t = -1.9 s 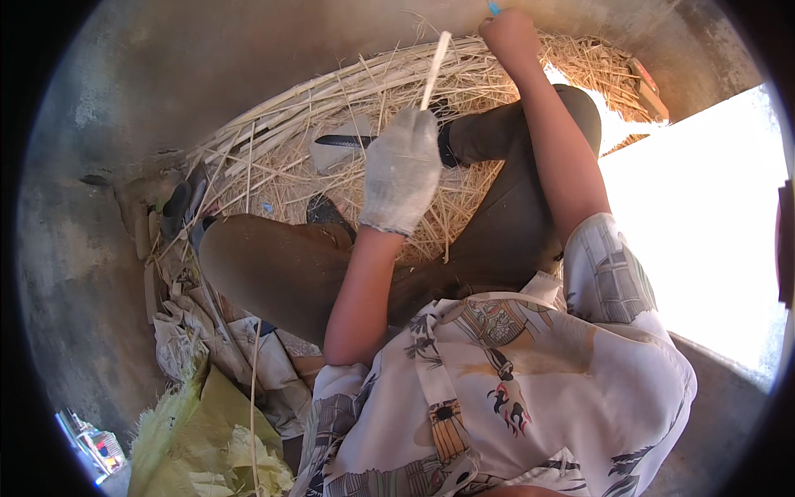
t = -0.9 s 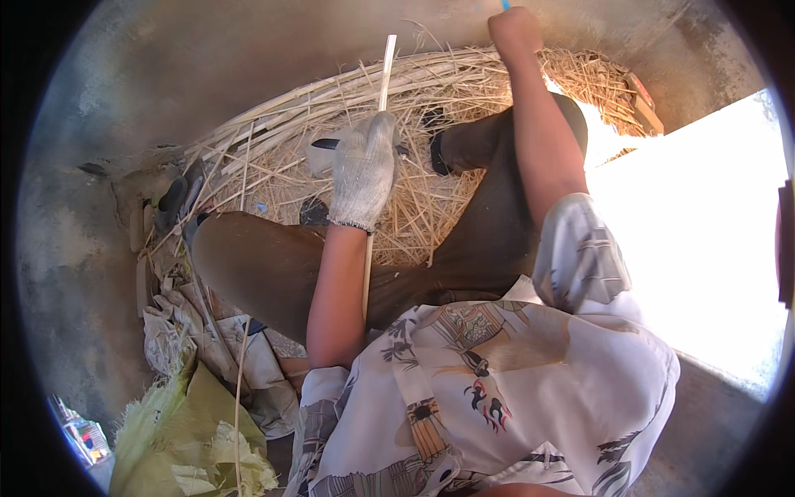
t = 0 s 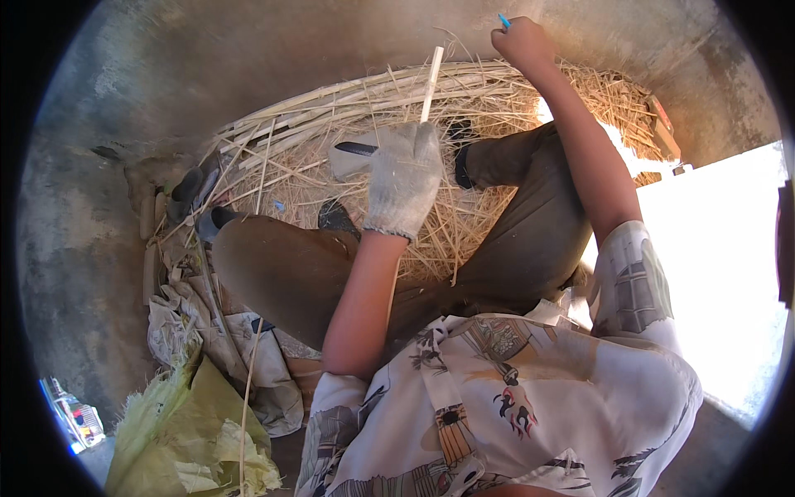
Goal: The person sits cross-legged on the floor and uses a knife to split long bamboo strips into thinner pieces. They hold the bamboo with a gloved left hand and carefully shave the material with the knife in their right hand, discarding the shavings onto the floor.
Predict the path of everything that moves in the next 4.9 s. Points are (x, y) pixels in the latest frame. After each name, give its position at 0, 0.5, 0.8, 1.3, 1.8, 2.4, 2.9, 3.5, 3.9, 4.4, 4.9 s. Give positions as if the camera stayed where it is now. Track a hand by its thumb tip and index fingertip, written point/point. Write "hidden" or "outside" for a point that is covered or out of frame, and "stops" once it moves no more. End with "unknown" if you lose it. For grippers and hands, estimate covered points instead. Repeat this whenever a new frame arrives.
long thin bamboo strip: (425, 117) (367, 261) (404, 117) (357, 203) (379, 246) (367, 239) (429, 116) (374, 251) (382, 255) (382, 239) (385, 243)
blue utility knife: (504, 22) (406, 69) (402, 68) (393, 65) (502, 40) (387, 70) (398, 69) (414, 67) (405, 28) (429, 44) (405, 67)
left hand: (430, 141)/(427, 138) (393, 115)/(384, 123) (401, 146)/(397, 141) (353, 111)/(364, 114) (390, 119)/(398, 127) (369, 114)/(381, 128) (418, 134)/(422, 140) (377, 114)/(392, 123) (390, 124)/(401, 147) (393, 116)/(405, 132) (388, 116)/(396, 129)
right hand: (499, 37)/(504, 41) (415, 70)/(420, 69) outside/(508, 0) (393, 72)/(399, 69) (449, 6)/(457, 11) (394, 75)/(401, 73) (465, 3)/(472, 7) (407, 66)/(411, 63) (416, 28)/(427, 29) (432, 51)/(436, 51) (420, 71)/(419, 68)

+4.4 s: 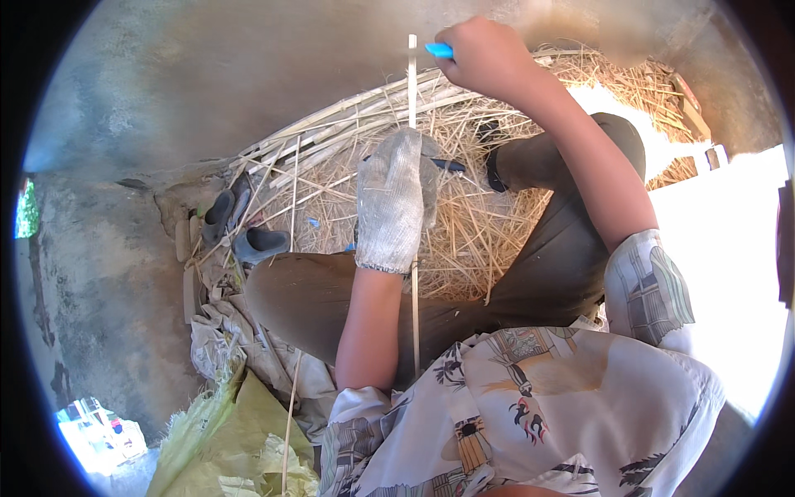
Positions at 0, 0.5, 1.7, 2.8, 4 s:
long thin bamboo strip: (415, 267) (418, 271) (413, 304) (427, 262) (423, 259)
blue utility knife: (441, 51) (420, 77) (541, 27) outside (458, 46)
left hand: (413, 138)/(428, 152) (408, 139)/(418, 150) (409, 144)/(403, 156) (425, 128)/(438, 148) (420, 129)/(435, 155)
right hand: (446, 58)/(450, 58) (436, 80)/(435, 76) outside/(485, 0) (462, 1)/(470, 6) (452, 45)/(457, 44)

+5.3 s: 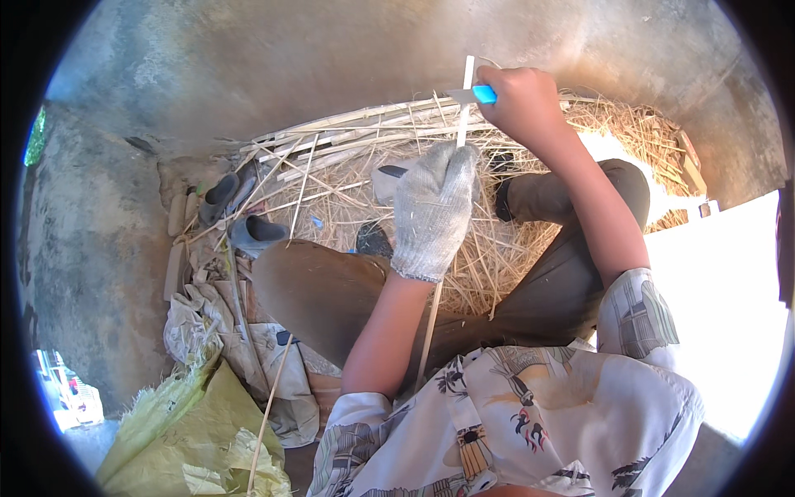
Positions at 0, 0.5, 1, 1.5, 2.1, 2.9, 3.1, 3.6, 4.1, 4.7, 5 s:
long thin bamboo strip: (439, 287) (436, 276) (446, 289) (446, 288) (445, 290) (446, 280) (443, 277) (442, 283) (430, 280) (448, 143) (440, 144)
blue utility knife: (484, 94) (539, 31) (459, 103) (503, 87) (480, 102) (529, 48) (476, 102) (538, 27) (469, 91) (507, 26) (453, 107)
left hand: (469, 155)/(473, 161) (447, 152)/(456, 170) (466, 168)/(459, 180) (467, 158)/(472, 169) (461, 161)/(462, 168) (464, 161)/(469, 176) (460, 150)/(466, 168) (457, 157)/(461, 174) (451, 153)/(446, 160) (457, 154)/(441, 161) (452, 155)/(438, 165)
right hand: (483, 90)/(486, 89) (518, 41)/(522, 46) (464, 111)/(464, 104) (481, 87)/(498, 93) (449, 111)/(460, 113) (518, 57)/(519, 61) (469, 104)/(474, 102) (534, 38)/(537, 45) (469, 92)/(476, 94) (511, 40)/(512, 43) (476, 114)/(472, 114)

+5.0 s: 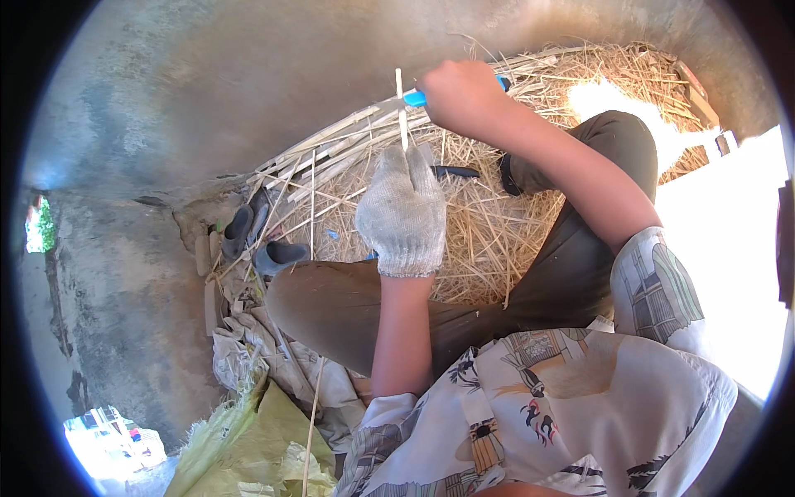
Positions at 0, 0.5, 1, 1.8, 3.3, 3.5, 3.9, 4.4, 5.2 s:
long thin bamboo strip: (405, 145) (403, 137) (427, 248) (444, 147) (124, 283) (190, 242) outside (325, 60) (307, 72)
blue utility knife: (417, 99) (417, 61) (457, 76) (480, 62) (272, 165) (295, 108) (321, 27) outside (350, 66)
left hand: (420, 154)/(410, 167) (412, 146)/(399, 160) (423, 138)/(428, 158) (468, 159)/(471, 176) (104, 284)/(107, 247) (167, 252)/(173, 212) (371, 132)/(275, 102) (350, 60)/(369, 69) (338, 93)/(347, 90)
right hand: (443, 100)/(440, 100) (436, 61)/(437, 62) (403, 54)/(410, 80) (423, 52)/(428, 70) (201, 148)/(230, 164) (238, 77)/(243, 96) (257, 52)/(271, 75) outside (335, 43)/(351, 56)

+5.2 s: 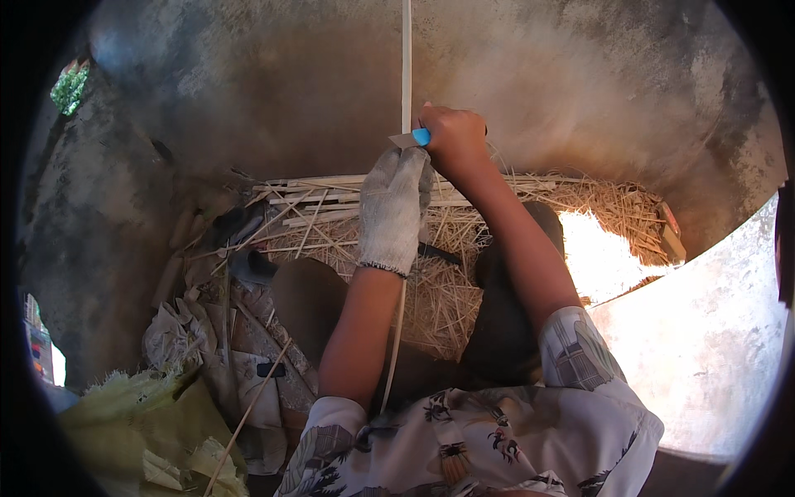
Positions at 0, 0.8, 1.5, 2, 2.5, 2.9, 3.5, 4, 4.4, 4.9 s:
long thin bamboo strip: (406, 127) (440, 173) (396, 159) (383, 151) (460, 220) (481, 221) (435, 150) (482, 252) (465, 213) (439, 156)
blue utility knife: (422, 137) outside (420, 121) (398, 150) (513, 81) (549, 111) (442, 157) (550, 92) (559, 114) (446, 165)
left hand: (421, 153)/(424, 153) (451, 191)/(458, 207) (405, 168)/(414, 175) (387, 173)/(392, 187) (462, 243)/(460, 233) (484, 234)/(487, 251) (429, 166)/(443, 177) (481, 273)/(479, 275) (466, 223)/(476, 237) (438, 175)/(446, 191)
right hand: (421, 115)/(427, 130) outside/(498, 2) (415, 126)/(422, 127) (405, 141)/(411, 142) (517, 90)/(520, 95) (537, 112)/(540, 123) (445, 153)/(449, 152) (543, 98)/(547, 109) (540, 116)/(545, 130) (448, 163)/(455, 163)

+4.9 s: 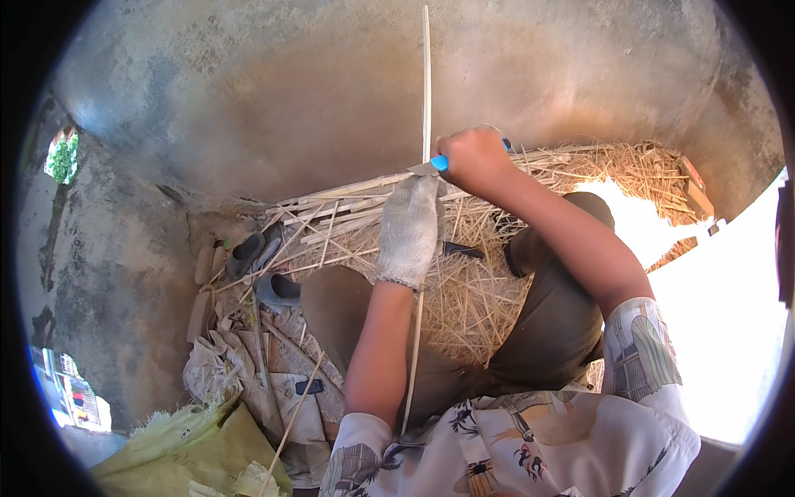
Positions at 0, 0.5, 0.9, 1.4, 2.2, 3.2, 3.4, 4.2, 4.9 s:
long thin bamboo strip: (426, 158) (482, 242) (521, 271) (458, 203) (468, 206) (455, 211) (442, 195) (508, 278) (443, 206)
blue utility knife: (440, 163) (547, 86) (603, 102) (483, 133) (503, 78) (497, 119) (455, 168) (558, 82) (457, 177)
left hand: (427, 179)/(441, 194) (483, 270)/(483, 270) (512, 291)/(506, 297) (464, 214)/(470, 225) (478, 226)/(471, 230) (453, 222)/(468, 241) (442, 204)/(457, 218) (509, 294)/(508, 307) (447, 221)/(452, 234)
right hand: (442, 160)/(449, 158) (551, 94)/(553, 98) (597, 109)/(599, 117) (486, 141)/(493, 142) (516, 87)/(517, 92) (485, 121)/(498, 123) (453, 172)/(460, 165) (556, 93)/(562, 100) (461, 176)/(465, 174)

